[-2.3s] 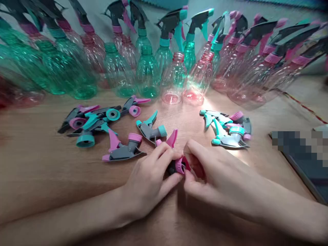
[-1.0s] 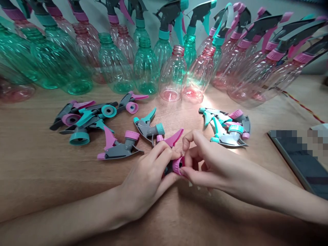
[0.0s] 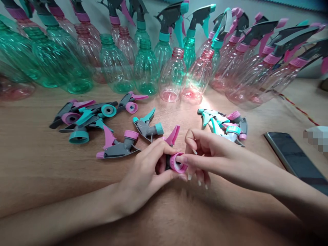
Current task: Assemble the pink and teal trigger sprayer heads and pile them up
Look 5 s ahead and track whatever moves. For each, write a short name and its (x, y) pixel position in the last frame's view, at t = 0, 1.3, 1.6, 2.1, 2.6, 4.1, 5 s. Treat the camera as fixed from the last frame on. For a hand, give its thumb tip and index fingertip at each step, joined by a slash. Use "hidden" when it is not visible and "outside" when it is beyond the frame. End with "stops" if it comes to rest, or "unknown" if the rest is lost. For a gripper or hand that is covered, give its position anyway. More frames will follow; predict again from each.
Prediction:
pink and grey trigger sprayer head: (172, 159) (172, 165) (172, 162) (170, 160) (172, 160) (172, 161) (169, 153)
white ring gasket: (178, 163) (181, 170) (180, 166) (177, 163) (179, 164) (179, 167) (179, 159)
left hand: (180, 169)/(179, 161) (177, 173)/(181, 170) (184, 175)/(181, 162) (180, 170)/(180, 160) (181, 170)/(182, 161) (185, 177)/(182, 165) (183, 166)/(177, 155)
right hand: (177, 160)/(194, 158) (182, 174)/(191, 169) (190, 170)/(190, 172) (190, 173)/(181, 177) (188, 170)/(183, 167) (186, 164)/(182, 169) (193, 160)/(192, 164)

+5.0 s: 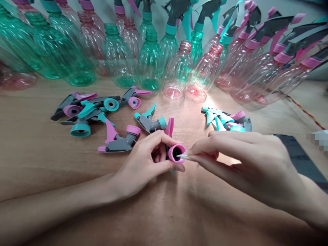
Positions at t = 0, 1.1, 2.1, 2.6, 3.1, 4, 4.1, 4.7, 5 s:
pink and grey trigger sprayer head: (172, 150) (173, 151) (173, 152) (173, 153) (174, 150) (241, 164) (250, 168) (249, 168) (247, 162)
white ring gasket: (182, 156) (178, 155) (179, 155) (179, 157) (177, 153) (249, 170) (257, 173) (246, 172) (244, 166)
left hand: (186, 163)/(179, 152) (185, 168)/(181, 153) (186, 167)/(181, 152) (184, 167)/(182, 154) (178, 161)/(178, 150) (244, 180)/(255, 166) (251, 183)/(260, 169) (196, 159)/(204, 154) (163, 136)/(159, 117)
right hand: (197, 158)/(195, 162) (189, 158)/(185, 157) (198, 157)/(197, 167) (193, 162)/(189, 164) (182, 159)/(178, 153) (272, 195)/(261, 177) (274, 193)/(267, 172) (247, 182)/(241, 170) (247, 176)/(239, 162)

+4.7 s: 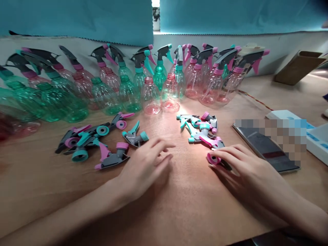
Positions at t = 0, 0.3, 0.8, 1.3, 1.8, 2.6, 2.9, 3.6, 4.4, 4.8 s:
pink and grey trigger sprayer head: (217, 155) (214, 150) (211, 150) (208, 137) stops
teal and grey trigger sprayer head: (134, 138) (137, 140) (151, 145) (156, 150) (158, 153) (158, 148) (158, 148) (159, 148) (158, 149) (154, 148)
white ring gasket: hidden hidden (157, 146) (161, 152) hidden hidden hidden hidden hidden (158, 150)
left hand: (169, 156)/(175, 151) (145, 146)/(141, 132) (153, 149)/(159, 142) (158, 153)/(164, 148) (161, 158)/(164, 162) (154, 154)/(160, 158) (155, 153)/(157, 160) (157, 154)/(163, 154) (159, 156)/(164, 152) (162, 156)/(162, 145)
right hand: (216, 166)/(210, 158) (213, 161)/(208, 152) (200, 156)/(195, 149) (168, 151)/(171, 153) (173, 152)/(173, 154) (168, 153)/(163, 156) (167, 154)/(165, 157) (167, 154)/(169, 153) (168, 153)/(170, 153) (172, 153)/(170, 156)

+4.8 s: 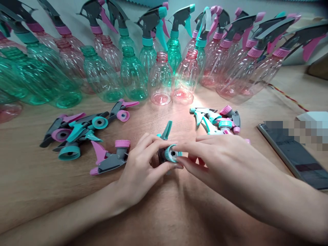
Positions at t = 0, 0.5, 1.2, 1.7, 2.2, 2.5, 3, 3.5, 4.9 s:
teal and grey trigger sprayer head: (167, 150) (163, 148) (164, 146) (166, 150) (170, 151) (171, 152) (173, 155) (171, 154) (170, 154)
white ring gasket: (172, 154) (169, 151) (169, 150) (171, 155) (175, 159) (175, 161) (178, 162) (181, 164) (175, 158)
left hand: (177, 162)/(177, 147) (172, 159)/(174, 144) (171, 156)/(175, 145) (170, 159)/(177, 151) (169, 162)/(179, 162) (173, 163)/(180, 164) (173, 167)/(181, 168) (172, 164)/(182, 158) (179, 168)/(179, 152)
right hand: (190, 160)/(188, 163) (178, 154)/(171, 154) (179, 153)/(172, 156) (178, 151)/(171, 156) (180, 155)/(179, 157) (183, 158)/(178, 162) (185, 158)/(182, 167) (189, 156)/(189, 163) (188, 158)/(181, 158)

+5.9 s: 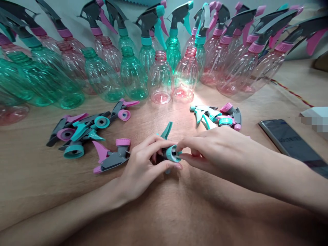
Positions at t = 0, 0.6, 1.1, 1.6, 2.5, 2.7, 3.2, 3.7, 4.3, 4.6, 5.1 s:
teal and grey trigger sprayer head: (169, 150) (170, 152) (180, 148) (215, 145) (211, 139) stops
pink and grey trigger sprayer head: (113, 159) (113, 159) (113, 159) (113, 159) (117, 157) (126, 154) (136, 157) (137, 155) (156, 157) (158, 156) (158, 154)
white ring gasket: (175, 154) (177, 156) (187, 155) hidden hidden hidden hidden hidden hidden hidden hidden
left hand: (178, 165)/(179, 149) (180, 165)/(182, 150) (180, 160)/(192, 149) (226, 158)/(219, 142) (131, 160)/(128, 146) (140, 156)/(133, 137) (145, 169)/(153, 152) (144, 158)/(145, 145) (161, 162)/(166, 152) (162, 162)/(167, 151) (159, 158)/(166, 153)
right hand: (193, 156)/(188, 160) (194, 154)/(192, 161) (202, 149)/(205, 155) (231, 123)/(224, 125) (162, 176)/(163, 140) (169, 169)/(166, 141) (180, 157)/(174, 147) (177, 162)/(177, 159) (180, 159)/(176, 158) (176, 160)/(176, 159) (174, 161)/(175, 162)

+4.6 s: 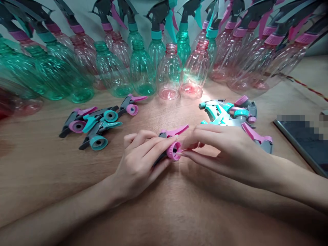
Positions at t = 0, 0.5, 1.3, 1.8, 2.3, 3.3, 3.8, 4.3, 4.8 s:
pink and grey trigger sprayer head: (167, 149) (167, 147) (160, 142) (159, 143) (162, 145) (165, 147) (162, 141) (163, 146) (163, 145)
white ring gasket: (175, 151) (172, 148) (167, 144) (166, 146) (169, 149) (174, 147) (176, 146) (171, 149) (170, 147)
left hand: (172, 155)/(177, 144) (169, 151)/(175, 146) (167, 149)/(169, 134) (167, 153)/(168, 135) (168, 152)/(171, 140) (171, 155)/(176, 142) (170, 150)/(173, 135) (168, 154)/(174, 140) (167, 153)/(173, 139)
right hand: (187, 153)/(186, 152) (183, 155)/(186, 155) (175, 148)/(174, 143) (177, 152)/(164, 145) (178, 149)/(171, 146) (186, 154)/(175, 157) (193, 141)/(194, 154) (190, 149)/(187, 157) (184, 151)/(180, 156)

